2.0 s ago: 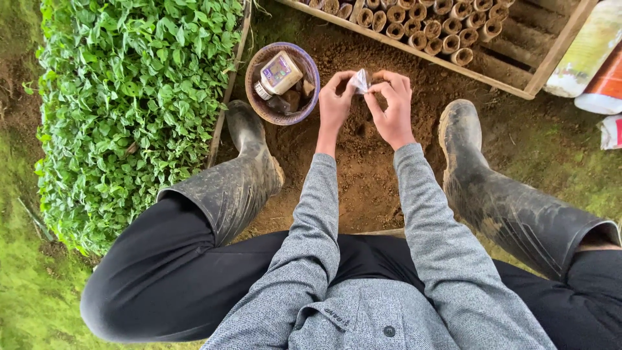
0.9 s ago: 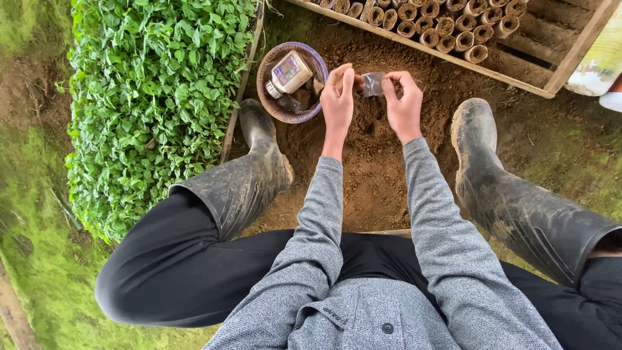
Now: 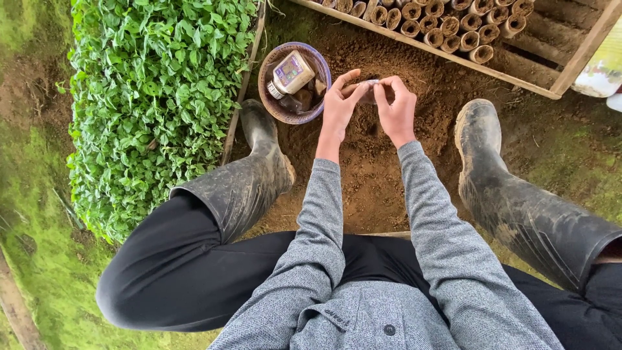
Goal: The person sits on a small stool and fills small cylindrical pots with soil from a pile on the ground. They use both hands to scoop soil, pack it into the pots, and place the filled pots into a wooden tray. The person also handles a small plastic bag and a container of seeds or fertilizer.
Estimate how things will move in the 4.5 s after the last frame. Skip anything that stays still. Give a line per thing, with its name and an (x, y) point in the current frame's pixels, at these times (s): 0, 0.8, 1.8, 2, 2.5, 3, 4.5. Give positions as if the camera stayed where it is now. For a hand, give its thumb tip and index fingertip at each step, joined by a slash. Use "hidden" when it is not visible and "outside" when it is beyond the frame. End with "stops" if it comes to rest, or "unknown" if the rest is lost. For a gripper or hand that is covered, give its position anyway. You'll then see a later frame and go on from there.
small clear plastic seedling bag: (367, 87) (365, 78) (340, 119) (354, 131) (370, 126) (369, 128) (361, 127)
left hand: (366, 86)/(357, 70) (359, 75)/(353, 60) (340, 119)/(350, 104) (359, 137)/(365, 130) (378, 130)/(381, 121) (377, 131)/(383, 119) (368, 136)/(369, 133)
right hand: (378, 84)/(376, 84) (391, 98)/(409, 80) (363, 105)/(371, 90) (372, 107)/(370, 95) (383, 122)/(362, 105) (359, 102)/(353, 82) (373, 118)/(369, 104)

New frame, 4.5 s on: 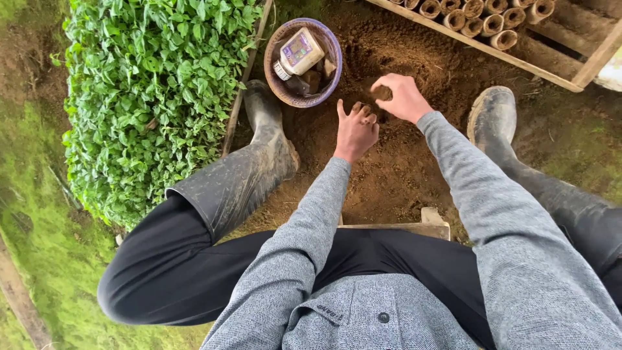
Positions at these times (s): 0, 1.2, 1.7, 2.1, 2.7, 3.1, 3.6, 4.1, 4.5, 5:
right hand: (378, 104)/(374, 88) (390, 115)/(378, 92) (387, 110)/(360, 92) (402, 108)/(384, 82) (388, 115)/(360, 96) (388, 119)/(374, 96) (386, 118)/(363, 102) (392, 111)/(379, 96) (384, 115)/(361, 98) (387, 106)/(373, 95)

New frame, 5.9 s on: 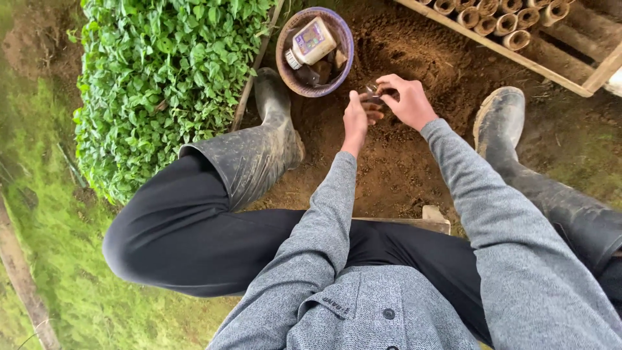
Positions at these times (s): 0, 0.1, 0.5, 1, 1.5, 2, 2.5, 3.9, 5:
left hand: (353, 92)/(371, 96) (352, 90)/(374, 92) (351, 84)/(372, 85) (365, 82)/(380, 91) (369, 78)/(386, 80) (359, 79)/(375, 87) (369, 78)/(384, 82) (361, 79)/(373, 87) (360, 85)/(374, 83)
right hand: (384, 97)/(379, 80) (381, 100)/(375, 84) (384, 105)/(371, 94) (387, 102)/(376, 90) (399, 96)/(396, 79) (396, 100)/(390, 93) (380, 94)/(391, 71) (393, 100)/(395, 81) (365, 108)/(365, 86)

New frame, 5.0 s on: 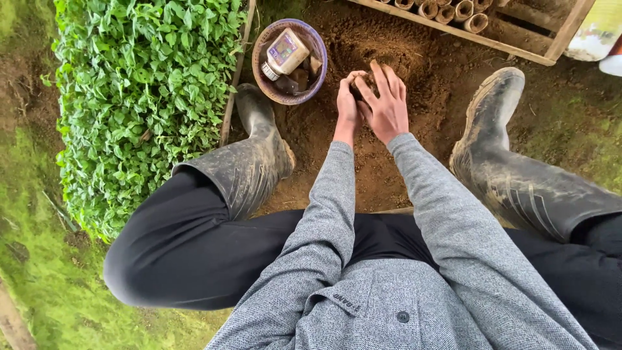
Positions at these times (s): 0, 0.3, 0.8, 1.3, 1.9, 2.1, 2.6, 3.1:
left hand: (350, 79)/(364, 75) (346, 81)/(361, 77) (352, 79)/(367, 78) (348, 72)/(356, 77) (348, 77)/(361, 74) (350, 76)/(364, 76) (349, 77)/(361, 78) (336, 67)/(364, 65)
right hand: (359, 98)/(356, 76) (360, 95)/(349, 77) (364, 94)/(361, 77) (378, 102)/(377, 94) (357, 96)/(354, 71) (358, 96)/(356, 70) (360, 103)/(356, 77) (363, 95)/(354, 70)

